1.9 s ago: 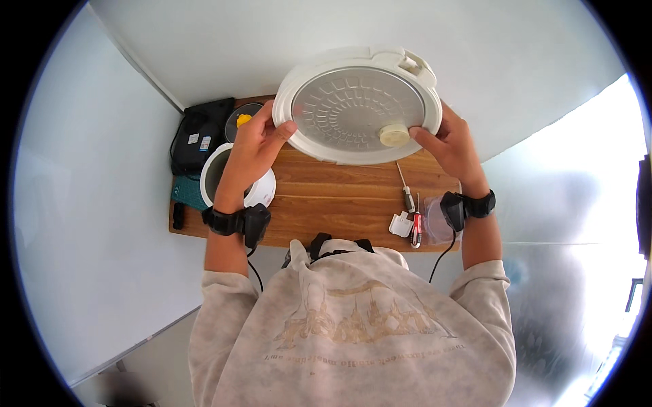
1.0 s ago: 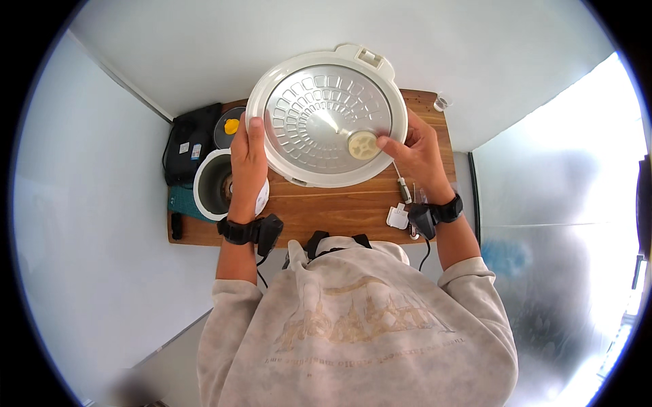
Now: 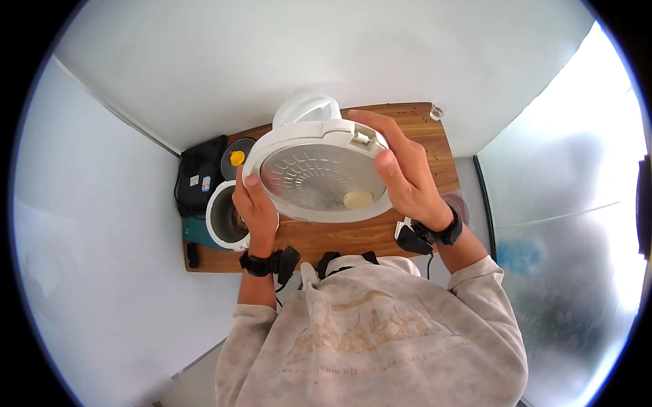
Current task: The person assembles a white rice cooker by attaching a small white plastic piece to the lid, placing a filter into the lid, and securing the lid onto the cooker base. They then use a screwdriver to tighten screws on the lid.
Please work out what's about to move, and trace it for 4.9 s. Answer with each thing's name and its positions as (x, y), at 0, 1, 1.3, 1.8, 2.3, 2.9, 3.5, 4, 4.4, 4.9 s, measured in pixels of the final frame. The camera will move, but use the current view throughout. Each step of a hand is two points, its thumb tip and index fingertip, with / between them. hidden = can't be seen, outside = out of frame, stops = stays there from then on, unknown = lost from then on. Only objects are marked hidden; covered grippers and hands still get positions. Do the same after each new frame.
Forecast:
white rice cooker lid: (320, 172) (321, 164) (326, 162) (331, 186) (338, 177) (341, 191) (348, 192) (337, 182) (336, 182) (316, 172)
left hand: (248, 173)/(256, 158) (241, 173)/(253, 158) (249, 175)/(264, 159) (272, 169)/(272, 162) (262, 178)/(275, 163) (330, 194)/(317, 165) (300, 189)/(286, 167) (263, 178)/(254, 160) (260, 179)/(255, 161) (232, 170)/(240, 155)
right hand: (370, 155)/(359, 118) (380, 159)/(381, 141) (378, 153)/(385, 140) (362, 161)/(364, 139) (382, 158)/(384, 151) (357, 198)/(371, 172) (373, 201)/(382, 175) (385, 186)/(390, 166) (380, 182)/(390, 164) (377, 207)/(372, 184)

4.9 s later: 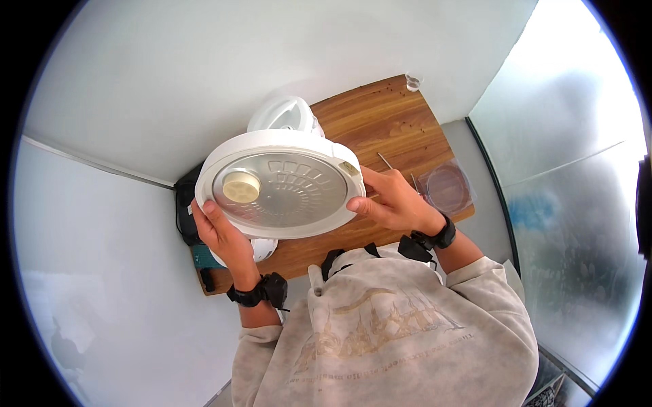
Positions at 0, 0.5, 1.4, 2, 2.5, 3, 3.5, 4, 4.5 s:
white rice cooker lid: (280, 184) (275, 173) (273, 172) (262, 214) (231, 245) (212, 242) (196, 220) (200, 213) (224, 228)
left hand: (202, 203)/(209, 185) (209, 196)/(221, 183) (270, 223)/(246, 203) (245, 260)/(226, 232) (224, 284)/(211, 269) (202, 276)/(195, 252) (197, 237)/(191, 222) (203, 229)/(197, 222) (230, 239)/(227, 237)
right hand: (348, 206)/(342, 182) (333, 214)/(326, 178) (327, 162)/(323, 156) (307, 162)/(299, 176) (251, 191)/(249, 199) (215, 197)/(213, 187) (192, 184)/(196, 170) (209, 191)/(216, 162) (234, 210)/(235, 191)

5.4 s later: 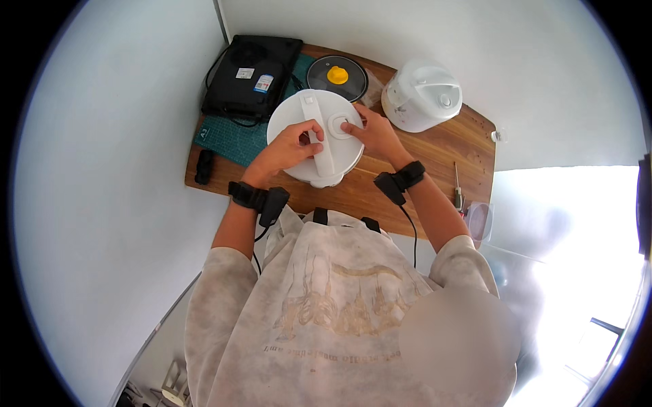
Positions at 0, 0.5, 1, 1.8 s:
left hand: (323, 149)/(319, 143) (325, 152)/(322, 146) (321, 148)/(319, 133) (278, 127)/(280, 125)
right hand: (342, 125)/(349, 107) (344, 128)/(352, 110) (344, 129)/(354, 109) (316, 137)/(330, 105)

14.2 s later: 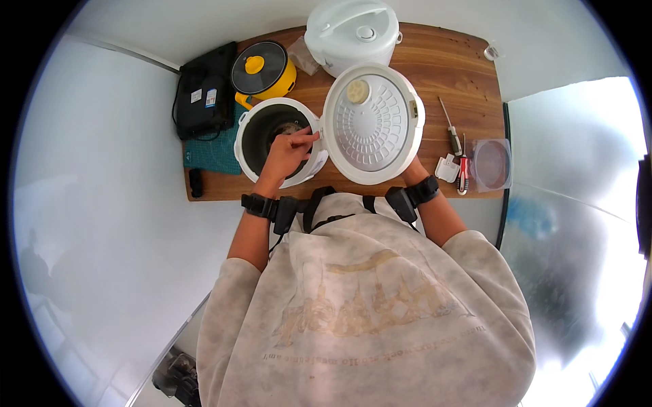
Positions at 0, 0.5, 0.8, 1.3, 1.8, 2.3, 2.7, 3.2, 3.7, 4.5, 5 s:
white rice cooker lid: hidden hidden hidden (342, 116) (277, 131) (266, 140) (270, 134) (284, 129) (344, 108) (335, 119) (300, 135)
white rice cooker base: (280, 143) (280, 143) (280, 143) (280, 143) (280, 143) (287, 154) (293, 149) (268, 156) (288, 147) (310, 140) (307, 147)
left hand: (311, 144)/(319, 134) (309, 147)/(322, 135) (308, 148)/(322, 134) (308, 150)/(323, 133) (215, 134)/(228, 124) (231, 146)/(218, 131) (240, 142)/(217, 119) (223, 145)/(228, 121) (252, 158)/(245, 150) (273, 151)/(269, 136) (231, 137)/(260, 129)

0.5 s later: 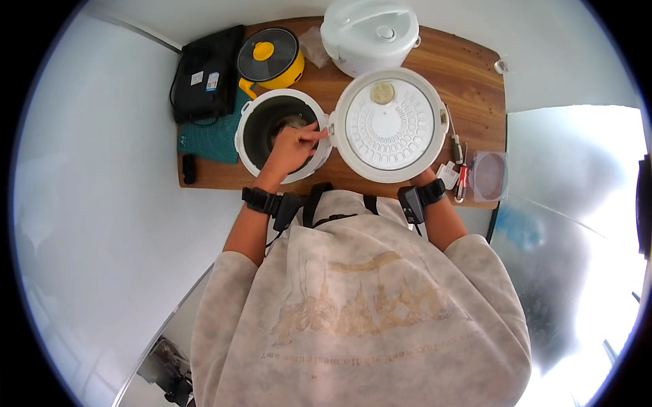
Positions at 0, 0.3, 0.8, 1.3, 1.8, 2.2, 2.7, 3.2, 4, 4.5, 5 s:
white rice cooker lid: hidden hidden (354, 116) (284, 125) (271, 133) (277, 128) (291, 123) (356, 108) (344, 118) (306, 131) (296, 134)
white rice cooker base: (283, 136) (283, 136) (283, 136) (283, 136) (292, 149) (301, 146) (277, 153) (290, 140) (314, 136) (311, 143) (332, 146)
left hand: (313, 143)/(327, 132) (312, 144)/(328, 131) (312, 146)/(329, 130) (218, 122)/(232, 112) (234, 136)/(220, 119) (247, 135)/(222, 107) (230, 138)/(235, 111) (252, 149)/(245, 140) (275, 143)/(272, 128) (234, 126)/(263, 120) (253, 121)/(240, 103)

